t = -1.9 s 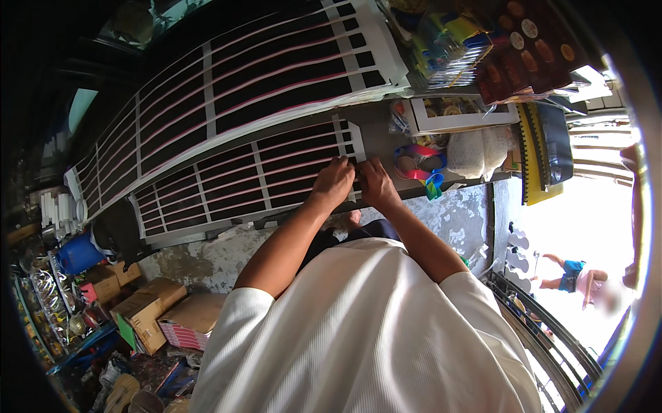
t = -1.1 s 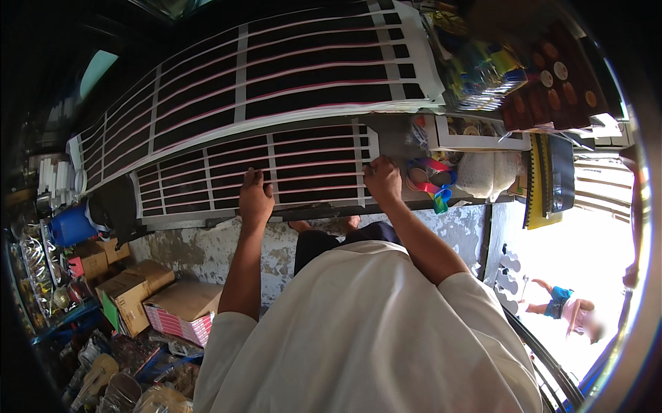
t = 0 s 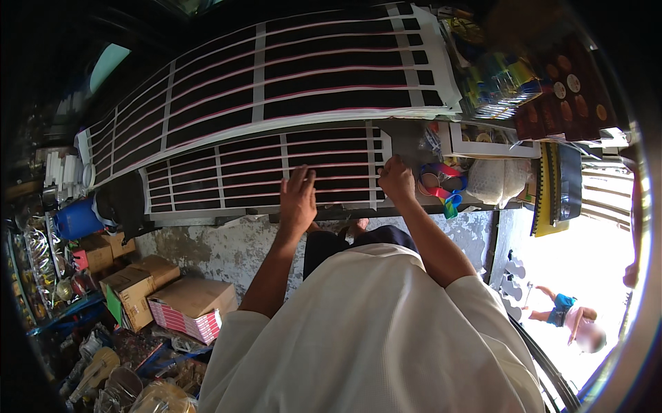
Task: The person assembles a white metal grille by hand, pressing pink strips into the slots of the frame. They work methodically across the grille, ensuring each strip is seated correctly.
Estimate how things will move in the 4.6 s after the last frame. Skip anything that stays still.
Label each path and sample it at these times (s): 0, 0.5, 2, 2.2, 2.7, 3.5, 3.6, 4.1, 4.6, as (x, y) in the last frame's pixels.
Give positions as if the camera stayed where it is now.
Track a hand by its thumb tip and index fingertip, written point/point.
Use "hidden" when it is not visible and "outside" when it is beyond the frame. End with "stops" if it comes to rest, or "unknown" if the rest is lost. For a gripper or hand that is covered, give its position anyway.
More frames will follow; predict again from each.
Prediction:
left hand: (310, 189)/(310, 172) (325, 193)/(330, 176) (362, 177)/(361, 169) (362, 174)/(362, 166) (363, 174)/(363, 167) (359, 175)/(359, 169) (359, 176)/(360, 169) (368, 176)/(366, 170) (366, 175)/(367, 167)

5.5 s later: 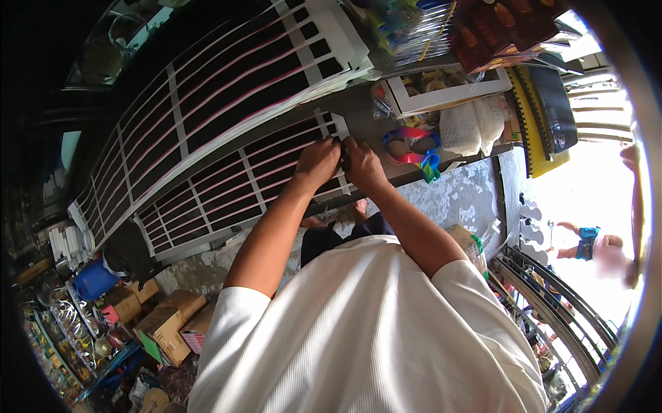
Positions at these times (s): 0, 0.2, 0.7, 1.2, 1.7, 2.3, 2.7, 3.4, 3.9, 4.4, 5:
left hand: (335, 160)/(334, 153) (336, 159)/(335, 153) (328, 160)/(329, 153) (252, 179)/(242, 168) (257, 190)/(246, 179) (259, 189)/(248, 179) (258, 190)/(248, 180) (258, 190)/(248, 180) (282, 185)/(272, 172) (295, 178)/(285, 167) (326, 160)/(322, 149)
right hand: (348, 161)/(347, 146) (348, 160)/(347, 145) (348, 159)/(346, 144) (347, 146)/(348, 133) (344, 144)/(346, 135) (343, 143)/(345, 134) (345, 140)/(347, 124) (347, 138)/(352, 122) (346, 137)/(350, 124) (345, 143)/(342, 134) (345, 143)/(341, 134)

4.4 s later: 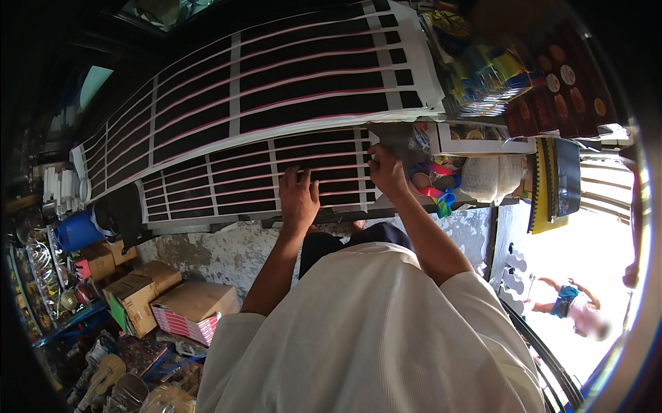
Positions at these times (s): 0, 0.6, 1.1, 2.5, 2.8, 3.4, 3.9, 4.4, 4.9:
left hand: (316, 182)/(308, 169) (350, 173)/(349, 161) (353, 166)/(356, 160) (353, 163)/(352, 155) (353, 162)/(352, 155) (311, 157)/(308, 147) (264, 175)/(257, 162) stops
right hand: (371, 161)/(371, 152) (372, 161)/(370, 152) (374, 160)/(371, 152) (374, 159)/(369, 151) (372, 160)/(368, 150) (375, 154)/(375, 147) (368, 146)/(371, 145) stops

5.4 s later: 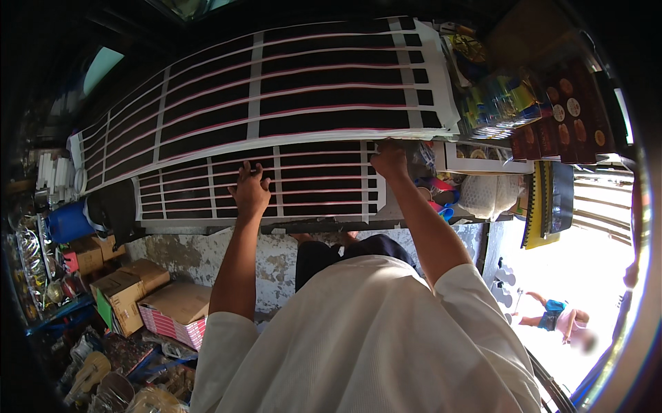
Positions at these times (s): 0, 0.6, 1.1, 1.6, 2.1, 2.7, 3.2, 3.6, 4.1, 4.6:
left hand: (265, 180)/(259, 166) (265, 180)/(258, 166) (325, 185)/(314, 165) (353, 187)/(341, 163) (357, 167)/(356, 160) (358, 161)/(358, 154) (360, 161)/(363, 154) (359, 158)/(361, 151) (358, 164)/(358, 153) (362, 176)/(356, 157)

